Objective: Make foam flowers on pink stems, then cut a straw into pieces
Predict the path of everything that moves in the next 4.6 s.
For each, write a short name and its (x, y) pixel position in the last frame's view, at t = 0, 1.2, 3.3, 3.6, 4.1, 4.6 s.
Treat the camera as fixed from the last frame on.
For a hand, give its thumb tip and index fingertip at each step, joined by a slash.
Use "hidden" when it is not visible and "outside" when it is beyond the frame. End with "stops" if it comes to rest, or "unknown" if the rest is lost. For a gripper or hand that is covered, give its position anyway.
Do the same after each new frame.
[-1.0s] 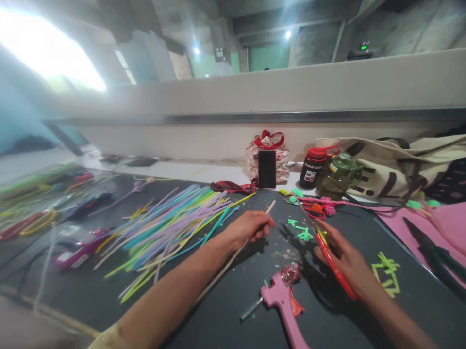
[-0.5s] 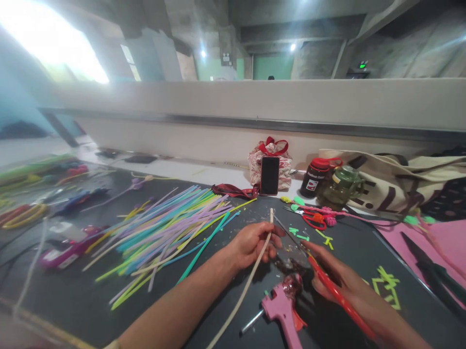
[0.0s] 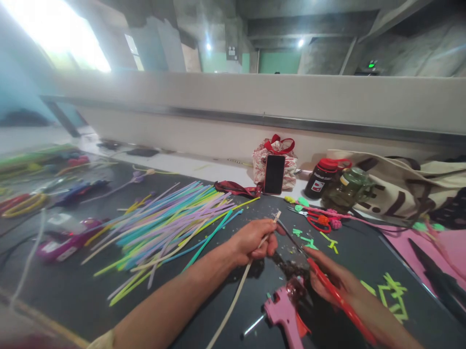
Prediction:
red-handled scissors: (317, 270) (323, 274) (318, 281) (316, 279) (308, 260) (307, 256)
cream straw: (242, 283) (247, 286) (235, 289) (234, 292) (251, 293) (250, 297)
left hand: (277, 227)/(286, 235) (281, 239)/(279, 244) (282, 252)/(284, 250) (282, 249)/(282, 250) (276, 251)/(275, 262) (274, 254)/(274, 264)
right hand: (311, 279)/(302, 251) (313, 274)/(303, 256) (310, 292)/(300, 262) (304, 280)/(295, 259) (293, 256)/(291, 254) (292, 254)/(298, 261)

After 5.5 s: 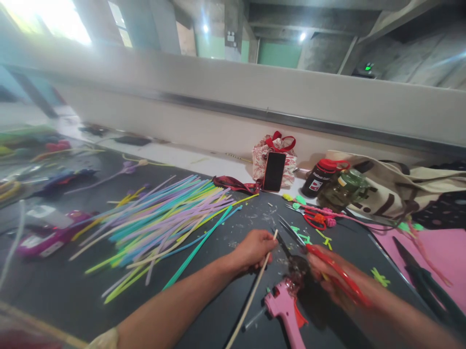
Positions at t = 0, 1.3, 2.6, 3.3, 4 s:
red-handled scissors: (320, 256) (308, 258) (316, 257) (320, 258) (322, 257)
left hand: (278, 243)/(277, 250) (276, 249)/(276, 255) (248, 202)/(249, 204) (241, 188)/(243, 187) unknown
right hand: (307, 254)/(304, 259) (292, 254)/(295, 261) (305, 259)/(301, 261) (315, 260)/(304, 257) (312, 255)/(305, 255)

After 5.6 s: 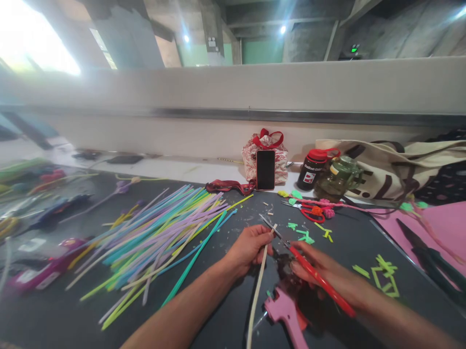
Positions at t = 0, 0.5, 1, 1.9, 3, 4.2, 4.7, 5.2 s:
red-handled scissors: (305, 263) (305, 256) (301, 251) (307, 260) (308, 257) (312, 261) (306, 250) (306, 254)
cream straw: (257, 288) (266, 290) (272, 292) (256, 293) (266, 289) (256, 290) (265, 290) (267, 291)
left hand: (277, 234)/(273, 240) (279, 239)/(278, 245) (279, 247)/(279, 253) (277, 240)/(277, 247) (277, 250)/(280, 255) (278, 239)/(277, 245) (276, 247)/(278, 250) (277, 250)/(279, 254)
right hand: (291, 263)/(286, 253) (288, 253)/(288, 255) (287, 248)/(290, 251) (292, 260)/(292, 265) (292, 257)/(293, 258) (297, 263)/(297, 268) (292, 249)/(294, 253) (290, 256)/(292, 253)

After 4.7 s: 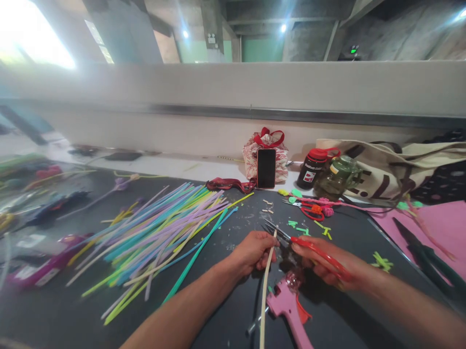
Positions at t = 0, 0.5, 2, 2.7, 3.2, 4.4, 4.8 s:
red-handled scissors: (307, 246) (307, 251) (305, 251) (316, 260) (307, 257) (321, 257) (307, 257)
cream straw: (265, 286) (267, 287) (263, 283) (264, 285) (261, 283) (265, 271) (262, 276)
right hand: (293, 246)/(294, 250) (291, 253)/(292, 250) (290, 251)/(295, 255) (301, 261)/(304, 271) (292, 256)/(292, 256) (306, 258)/(305, 263) (290, 258)/(292, 262)

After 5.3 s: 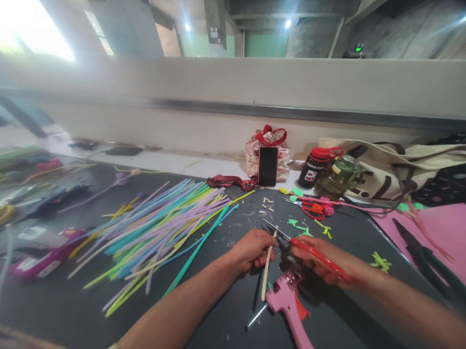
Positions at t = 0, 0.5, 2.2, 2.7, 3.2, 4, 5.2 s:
red-handled scissors: (306, 248) (319, 253) (316, 248) (311, 250) (307, 252) (318, 250) (306, 249)
cream straw: (267, 264) (267, 260) (269, 258) (270, 262) (271, 255) (269, 249) (272, 249)
left hand: (276, 244)/(278, 248) (275, 236)/(278, 239) (276, 242)/(279, 244) (280, 238)/(281, 243) (277, 243)/(279, 246) (275, 233)/(276, 239) (276, 245)/(278, 248)
right hand: (291, 247)/(296, 252) (303, 252)/(305, 259) (301, 248)/(299, 249) unknown

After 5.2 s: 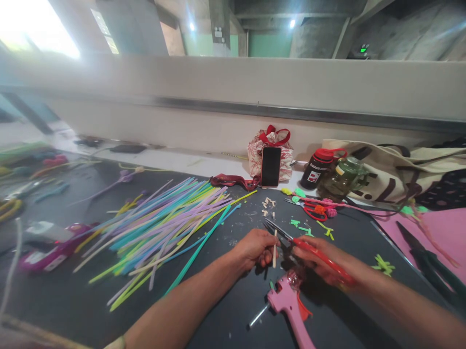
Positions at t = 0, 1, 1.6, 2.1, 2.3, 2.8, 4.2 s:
red-handled scissors: (309, 249) (308, 249) (311, 245) (317, 259) (312, 255) hidden (307, 248)
cream straw: (275, 249) (273, 245) (272, 245) (273, 246) (272, 247) (274, 240) (273, 240)
left hand: (279, 245)/(280, 248) (280, 239)/(281, 243) (279, 239)/(279, 242) (281, 232)/(280, 241) (280, 235)/(279, 242) stops
right hand: (293, 245)/(295, 250) (291, 247)/(295, 253) (295, 246)/(300, 250) (299, 260)/(300, 263) (296, 256)/(299, 259) unknown

